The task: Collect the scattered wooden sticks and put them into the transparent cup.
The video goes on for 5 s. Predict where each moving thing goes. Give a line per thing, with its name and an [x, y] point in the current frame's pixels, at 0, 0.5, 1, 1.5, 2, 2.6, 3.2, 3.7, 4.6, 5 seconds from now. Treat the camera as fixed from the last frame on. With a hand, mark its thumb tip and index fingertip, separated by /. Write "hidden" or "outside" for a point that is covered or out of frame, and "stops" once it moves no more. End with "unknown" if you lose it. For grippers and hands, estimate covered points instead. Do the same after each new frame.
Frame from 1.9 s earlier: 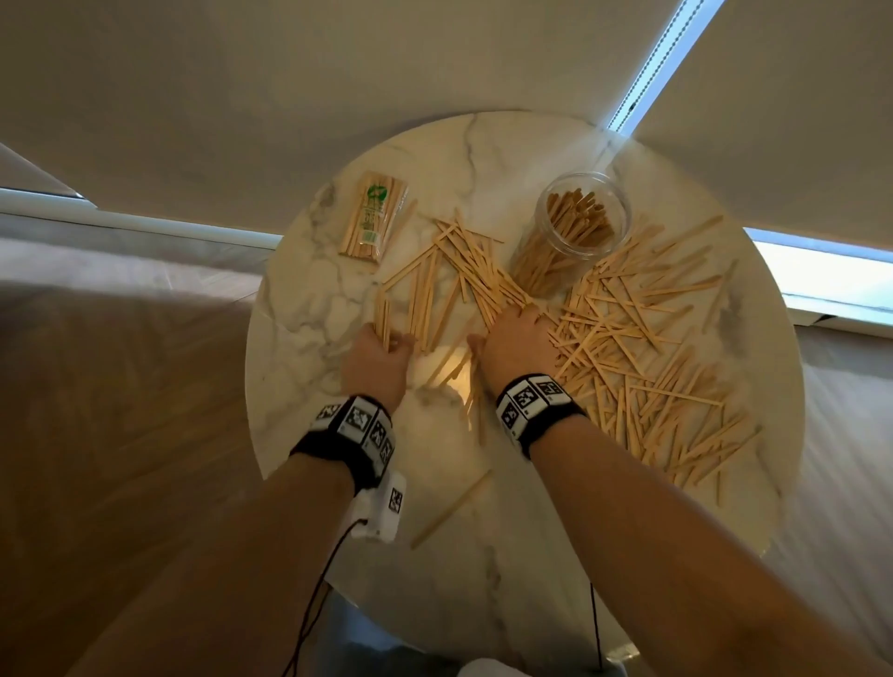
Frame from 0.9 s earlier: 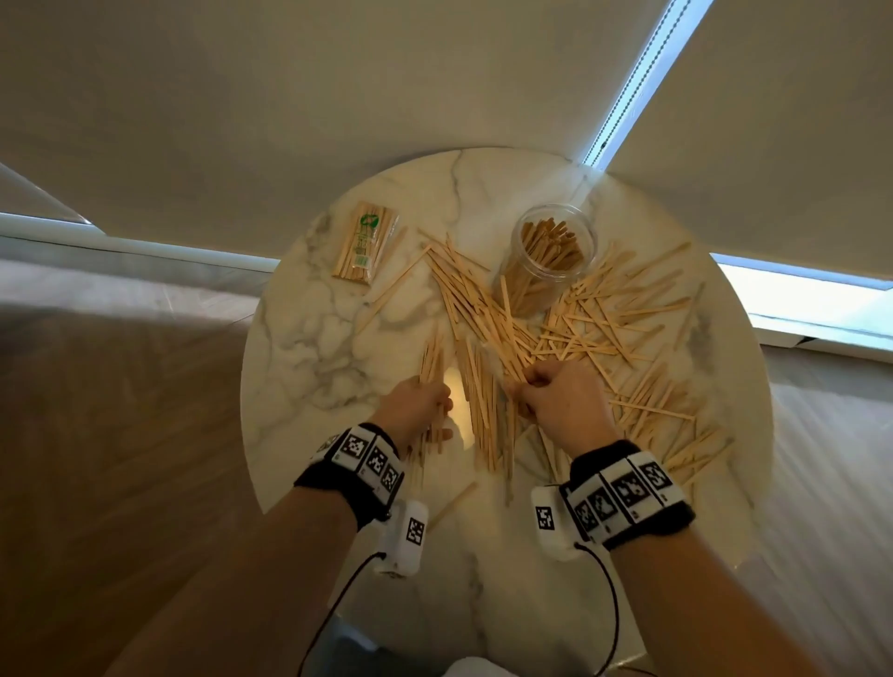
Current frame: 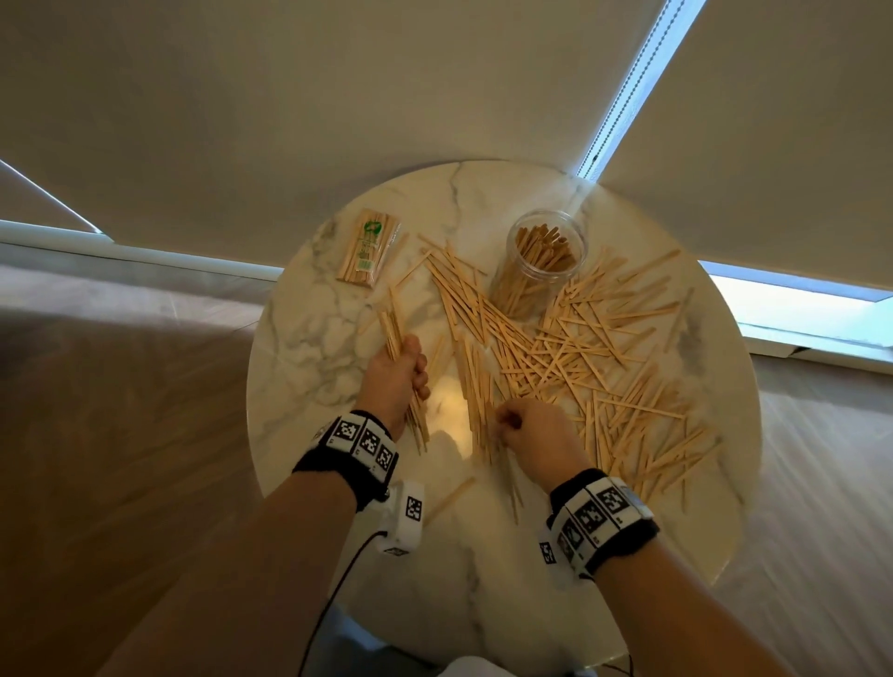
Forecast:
bundle of wooden sticks: [405, 370] [462, 389] [477, 397] [435, 351] [454, 332] [491, 401] [508, 371] [597, 231] [535, 244] [532, 241]
left hand: [414, 337]/[422, 352] [489, 386]/[484, 392] [518, 423]/[504, 432] [458, 307]/[454, 327] [495, 309]/[484, 342] [516, 423]/[494, 430] [470, 321]/[494, 356] [530, 289]/[488, 238] [574, 287]/[524, 219] [576, 284]/[520, 213]
right hand: [504, 426]/[490, 424] [478, 360]/[479, 358] [475, 364]/[503, 390] [488, 421]/[492, 435] [448, 422]/[462, 414] [487, 331]/[502, 367] [542, 329]/[535, 371] [634, 186]/[641, 229] [547, 235]/[534, 238] [541, 235]/[532, 241]

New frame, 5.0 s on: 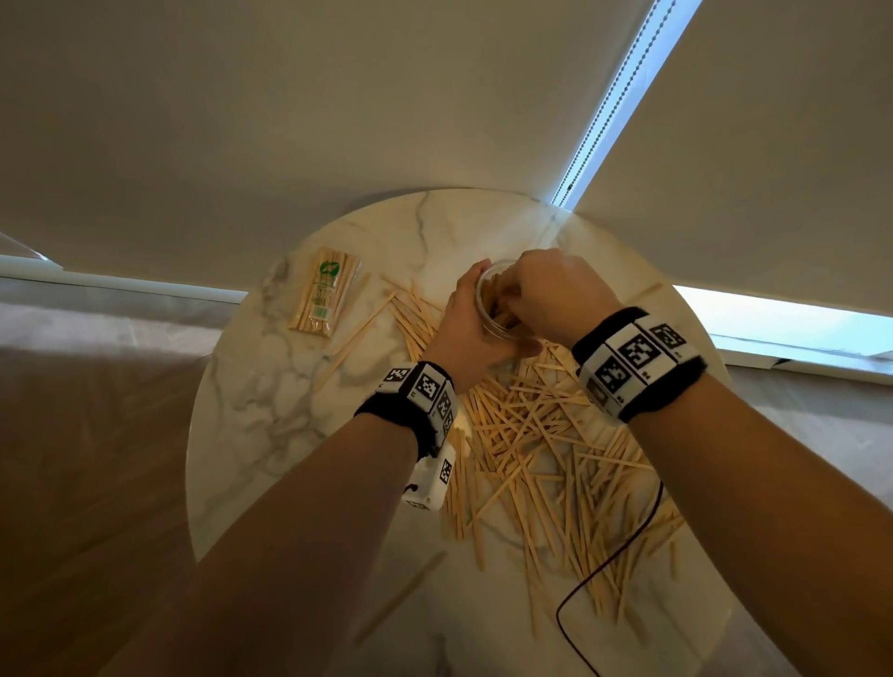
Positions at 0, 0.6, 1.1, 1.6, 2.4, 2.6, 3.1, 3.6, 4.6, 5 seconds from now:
bundle of wooden sticks: hidden hidden [409, 370] [390, 399] [441, 388] [447, 398] [436, 393] [445, 419] [419, 432] [422, 421]
left hand: [547, 348]/[486, 261] [436, 329]/[380, 304] [411, 376]/[385, 357] [404, 416]/[387, 410] [432, 381]/[445, 379] [437, 384]/[452, 371] [417, 384]/[449, 388] [470, 436]/[466, 431] [434, 397]/[436, 434] [431, 389]/[445, 414]
right hand: [508, 289]/[500, 294] [468, 408]/[489, 387] [479, 430]/[469, 407] [482, 440]/[477, 425] [450, 397]/[462, 400] [443, 394]/[452, 395] [430, 405]/[444, 406] [458, 373]/[487, 335] [446, 464]/[453, 434] [433, 489]/[443, 482]

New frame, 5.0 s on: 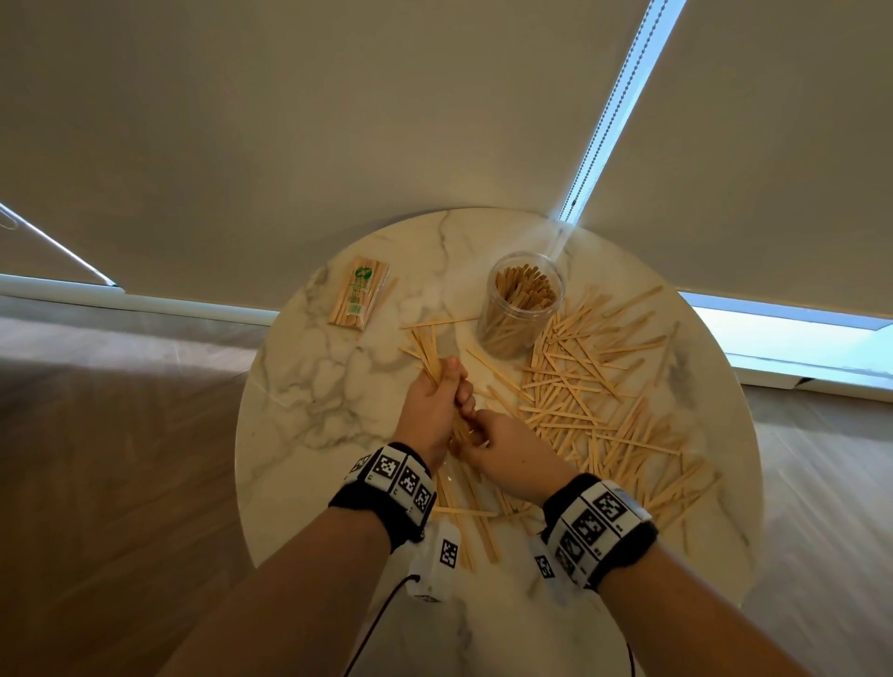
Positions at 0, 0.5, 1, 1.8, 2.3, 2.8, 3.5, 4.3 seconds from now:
bundle of wooden sticks: [445, 385] [462, 380] [455, 368] [480, 420] [484, 407] [496, 383] [503, 361] [471, 423]
left hand: [452, 358]/[464, 379] [485, 363]/[505, 388] [474, 334]/[470, 368] [497, 439]/[500, 443] [510, 388]/[518, 412] [518, 347]/[506, 388] [531, 349]/[521, 389] [492, 445]/[481, 454]
right hand: [455, 444]/[463, 441] [465, 418]/[464, 421] [472, 449]/[483, 463] [464, 382]/[464, 395] [489, 410]/[509, 364] [482, 462]/[490, 466] [484, 444]/[482, 441] [465, 386]/[489, 414]

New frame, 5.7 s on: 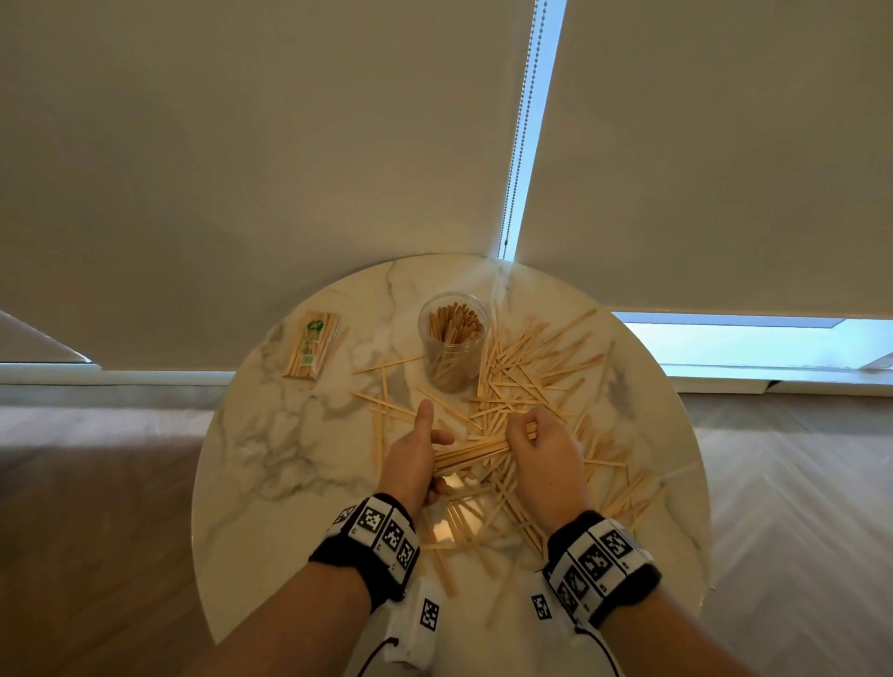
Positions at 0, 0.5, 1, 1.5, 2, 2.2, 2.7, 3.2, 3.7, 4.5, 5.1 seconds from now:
bundle of wooden sticks: [474, 451] [494, 455] [455, 445] [415, 429] [451, 413] [464, 400] [465, 331] [462, 289] [459, 300] [441, 325] hidden
left hand: [424, 398]/[454, 440] [452, 415]/[478, 447] [401, 394]/[434, 416] [384, 387]/[413, 411] [442, 407]/[442, 453] [457, 403]/[445, 444] [448, 322]/[457, 367] [425, 362]/[405, 314] [463, 358]/[440, 304] [457, 362]/[437, 308] [416, 415]/[398, 397]
right hand: [516, 408]/[516, 434] [524, 415]/[529, 438] [467, 416]/[481, 436] [435, 393]/[441, 412] [447, 384]/[458, 399] [456, 372]/[467, 387] [466, 302]/[474, 312] [477, 258]/[485, 270] [465, 269]/[475, 277] [439, 318]/[437, 324] [461, 419]/[469, 425]

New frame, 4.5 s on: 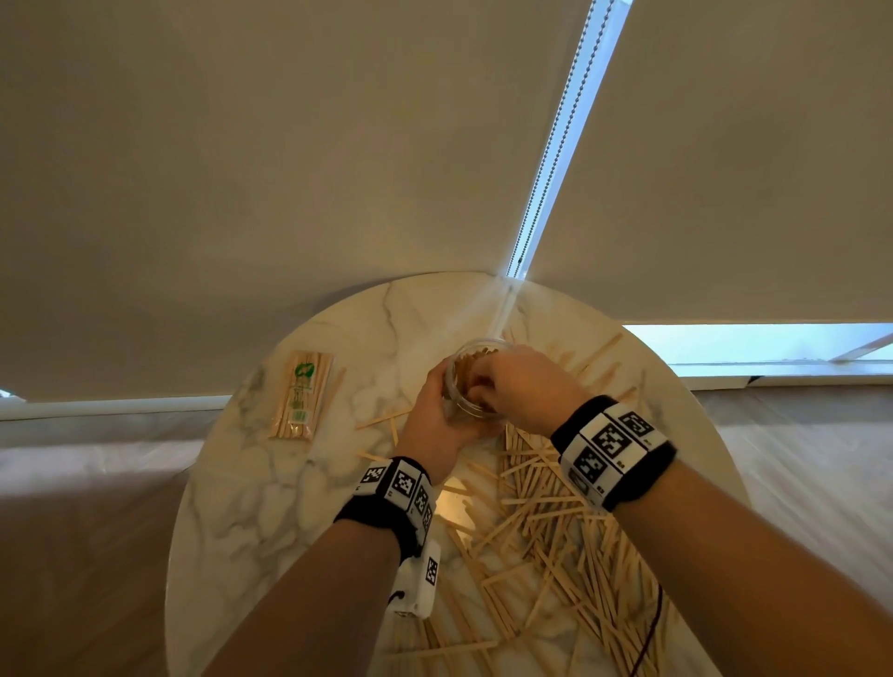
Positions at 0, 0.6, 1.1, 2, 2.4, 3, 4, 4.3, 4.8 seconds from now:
small bundle of wooden sticks: hidden [464, 634] [455, 642] [449, 566] [462, 555] [452, 568] [484, 576] [446, 551] [390, 541]
left hand: [499, 430]/[468, 362] [447, 491]/[418, 463] [449, 627]/[411, 583] [445, 558]/[437, 537] [441, 549]/[442, 533] [441, 553]/[444, 550] [443, 531]/[440, 549] [449, 503]/[467, 514] [387, 485]/[405, 498]
right hand: [474, 376]/[469, 380] [523, 518]/[532, 524] [482, 625]/[497, 597] [470, 563]/[467, 543] [460, 555]/[464, 560] [450, 563]/[441, 562] [484, 553]/[478, 567] [451, 552]/[434, 536] [431, 578]/[438, 554]

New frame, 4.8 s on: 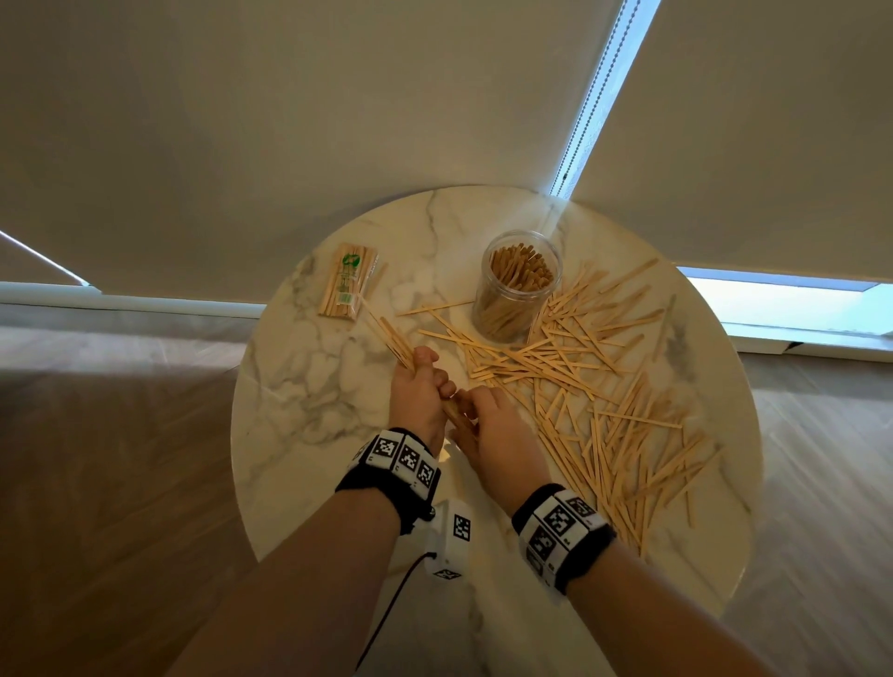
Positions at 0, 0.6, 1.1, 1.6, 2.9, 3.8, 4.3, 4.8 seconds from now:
small bundle of wooden sticks: [423, 377] [407, 374] [397, 374] [415, 384] [444, 417] [423, 412] [415, 412] [409, 412]
left hand: [421, 352]/[436, 363] [406, 351]/[421, 373] [397, 345]/[413, 370] [438, 365]/[433, 402] [465, 403]/[448, 439] [443, 396]/[435, 427] [435, 385]/[428, 417] [427, 384]/[423, 417]
right hand: [452, 428]/[461, 410] [452, 431]/[454, 431] [443, 454]/[447, 462] [459, 422]/[465, 399] [508, 385]/[527, 335] [529, 388]/[510, 357] [534, 386]/[513, 368] [542, 395]/[528, 384]

